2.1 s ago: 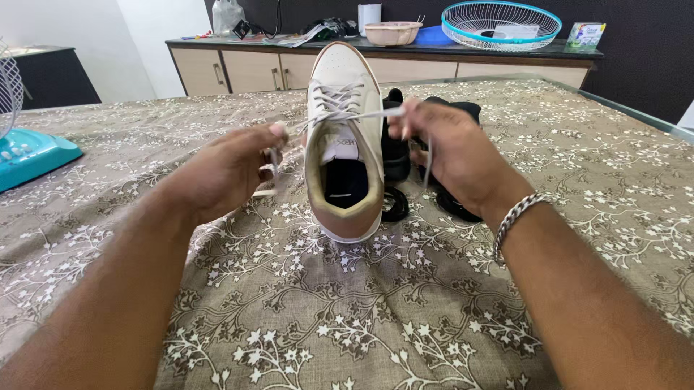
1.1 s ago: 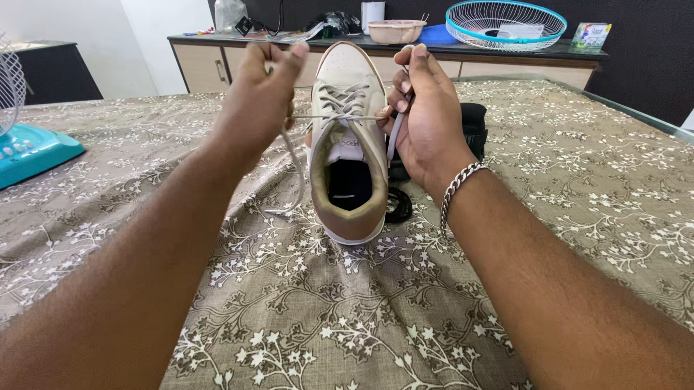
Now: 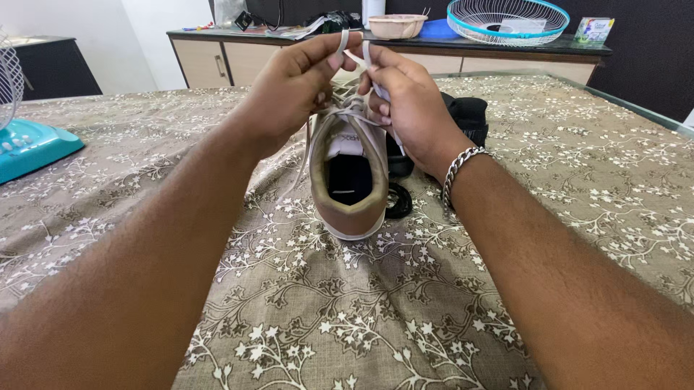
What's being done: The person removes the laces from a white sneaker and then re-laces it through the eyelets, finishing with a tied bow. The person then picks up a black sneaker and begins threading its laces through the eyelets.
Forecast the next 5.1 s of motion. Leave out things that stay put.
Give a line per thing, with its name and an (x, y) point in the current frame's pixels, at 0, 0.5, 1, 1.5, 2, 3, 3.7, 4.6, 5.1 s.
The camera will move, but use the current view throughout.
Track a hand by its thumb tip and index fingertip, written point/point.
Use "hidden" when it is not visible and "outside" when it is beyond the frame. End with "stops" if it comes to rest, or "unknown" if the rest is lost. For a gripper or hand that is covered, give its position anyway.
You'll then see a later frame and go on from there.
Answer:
white shoelace: (349, 92) (346, 92) (349, 96) (353, 96) (355, 96) (352, 99) (340, 108) (336, 109) (342, 115)
left hand: (340, 57)/(361, 41) (338, 65)/(345, 67) (346, 89)/(345, 83) (348, 87)/(347, 84) (347, 93)/(341, 69) (337, 74)/(354, 76) (284, 99)/(285, 97) (301, 92)/(302, 100) (311, 85)/(318, 85)
right hand: (372, 67)/(349, 57) (370, 72)/(362, 79) (363, 89)/(355, 92) (372, 71)/(361, 86) (374, 76)/(368, 79) (365, 91)/(362, 85) (389, 131)/(386, 136) (341, 141)/(354, 123) (363, 180)/(362, 172)

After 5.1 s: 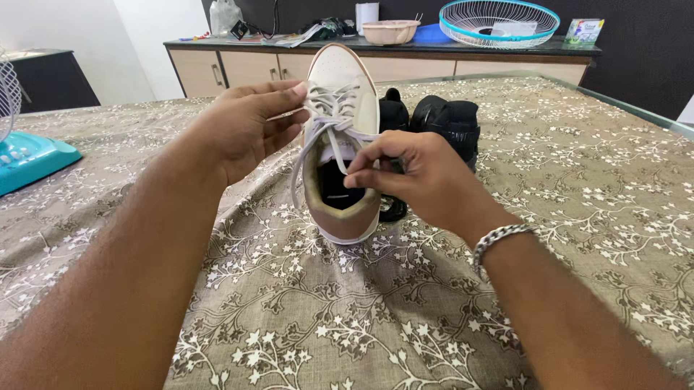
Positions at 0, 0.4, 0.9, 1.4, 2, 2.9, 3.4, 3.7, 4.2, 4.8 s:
white shoelace: (331, 122) (339, 127) (337, 114) (339, 108) (335, 114) (318, 111) (326, 111) (334, 121) (340, 121) (337, 116)
left hand: (300, 93)/(307, 94) (327, 100)/(314, 105) (321, 88)/(318, 116) (296, 82)/(320, 108) (286, 81)/(286, 106) (296, 82)/(293, 99) (321, 96)/(313, 91) (333, 94)/(312, 84) (345, 102)/(312, 100) (326, 81)/(329, 109)
right hand: (353, 186)/(352, 178) (347, 153)/(375, 119) (364, 95)/(362, 116) (387, 75)/(347, 91) (392, 84)/(371, 107) (328, 118)/(356, 128) (350, 147)/(360, 151) (356, 174)/(374, 186) (359, 127)/(368, 138) (365, 93)/(366, 133)

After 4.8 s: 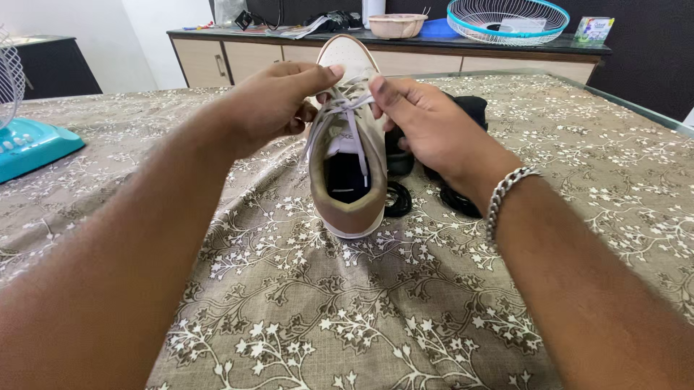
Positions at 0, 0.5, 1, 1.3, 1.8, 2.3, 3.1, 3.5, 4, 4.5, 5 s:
white sneaker with tan heel: (347, 141) (347, 141) (347, 141) (347, 141) (350, 136) (365, 36) (338, 141) (343, 144) (345, 140) (370, 138) (388, 134)
white sneaker with tan heel: hidden hidden hidden hidden hidden (320, 130) (288, 133) (305, 128) stops
black sneaker: (398, 154) (398, 154) (398, 154) (398, 154) (398, 154) (398, 154) (398, 154) (392, 131) (395, 125) (419, 52) (412, 72)
left hand: (336, 70)/(338, 99) (311, 71)/(316, 98) (293, 75)/(308, 111) (281, 84)/(306, 108) (322, 152)/(303, 113) (317, 164)/(295, 122) (288, 167)/(266, 128) (324, 171)/(327, 113) (336, 168)/(325, 135) (353, 162)/(346, 128) (330, 129)/(329, 106)
right hand: (376, 83)/(376, 125) (396, 85)/(384, 116) (408, 89)/(399, 123) (395, 105)/(375, 133) (340, 241)/(355, 193) (347, 100)/(376, 59) (331, 167)/(346, 125) (365, 142)/(406, 82) (386, 144)/(402, 90) (412, 71)/(443, 21) (368, 137)/(394, 70)

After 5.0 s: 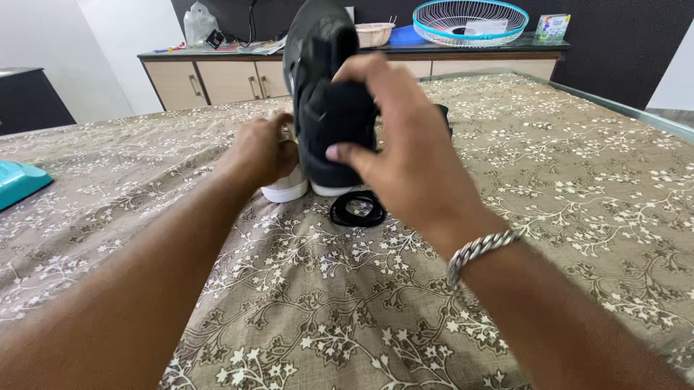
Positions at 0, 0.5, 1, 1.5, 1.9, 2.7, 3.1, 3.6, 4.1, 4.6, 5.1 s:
black sneaker: (329, 97) (307, 129) (307, 140) (306, 141) (309, 137) (308, 139) (297, 133) stops
black sneaker: (444, 119) (444, 119) (415, 140) (407, 141) (377, 141) (365, 151) stops
black shoelace: (358, 209) (358, 209) (358, 209) (358, 209) (358, 209) (358, 209) (347, 221) (391, 128) (290, 109) (332, 135) (304, 120)
left hand: (296, 143)/(294, 120) (310, 151)/(267, 119) (306, 176)/(264, 141) (296, 170)/(256, 139) (296, 167)/(256, 140) (308, 178)/(252, 113) (272, 163)/(227, 110) (287, 169)/(246, 119) (268, 72)/(292, 111) (66, 26)/(96, 69) outside/(5, 147)
right hand: (323, 152)/(336, 87) (322, 237)/(328, 202) (389, 151)/(435, 98) (398, 148)/(433, 106) (370, 145)/(402, 103) (372, 180)/(372, 169) (351, 245)/(349, 215) (413, 89)/(401, 110) (302, 62)/(305, 80) (446, 2)/(446, 68) (613, 26)/(573, 46)

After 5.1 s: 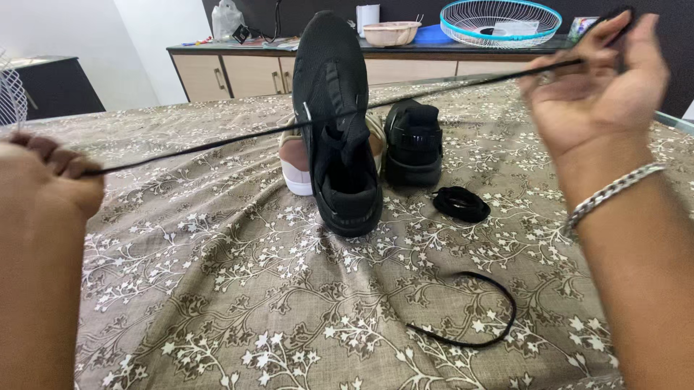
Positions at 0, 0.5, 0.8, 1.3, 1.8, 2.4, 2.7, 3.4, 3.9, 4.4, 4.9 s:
black shoelace: (347, 114) (386, 185) (382, 157) (479, 139) (521, 260) (457, 257) (453, 258) (449, 257) (450, 259) (447, 261) (441, 258)
left hand: (23, 134)/(58, 130) (142, 61)/(147, 80) (346, 122)/(331, 115) (341, 123)/(323, 136) (363, 91)/(352, 56) (338, 126)/(339, 94) (344, 126)/(349, 99) (344, 127)/(352, 102) (351, 119)/(349, 101) (344, 112)/(343, 107) (322, 88)/(322, 88)
right hand: (652, 34)/(610, 52) outside (345, 34)/(328, 56) outside outside (375, 107)/(371, 98) (374, 108)/(375, 104) (373, 106)/(371, 100) (365, 109)/(364, 102) (348, 118)/(353, 95) (348, 120)/(357, 95)

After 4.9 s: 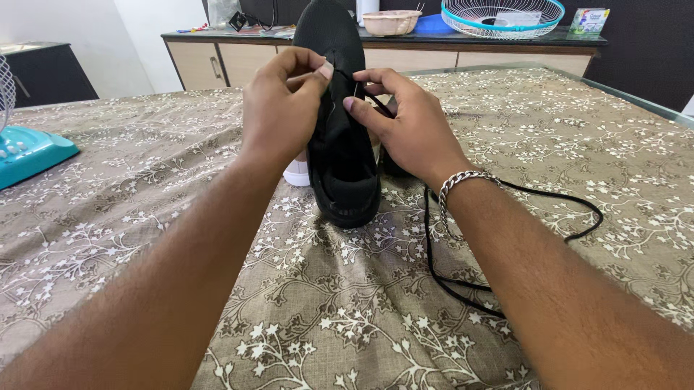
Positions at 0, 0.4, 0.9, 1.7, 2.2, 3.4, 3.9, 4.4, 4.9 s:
black sneaker: (338, 117) (336, 117) (337, 116) (339, 117) (342, 160) (338, 124) (339, 126) (338, 123) (332, 118)
black shoelace: (445, 249) (446, 249) (443, 246) (430, 243) (423, 243) (434, 226) (472, 173) (470, 171) (456, 168)
left hand: (322, 71)/(321, 71) (294, 64)/(302, 69) (361, 114)/(333, 55) (365, 124)/(334, 72) (355, 118)/(341, 82) (343, 102)/(321, 80) (363, 108)/(343, 89) (341, 96)/(334, 81) (299, 65)/(277, 51)
right hand: (349, 105)/(358, 78) (348, 98)/(355, 67) (352, 81)/(357, 69) (316, 30)/(313, 13) (303, 10)/(285, 13) (348, 62)/(339, 59) (368, 131)/(365, 111) (357, 133)/(360, 107) (362, 125)/(362, 103)

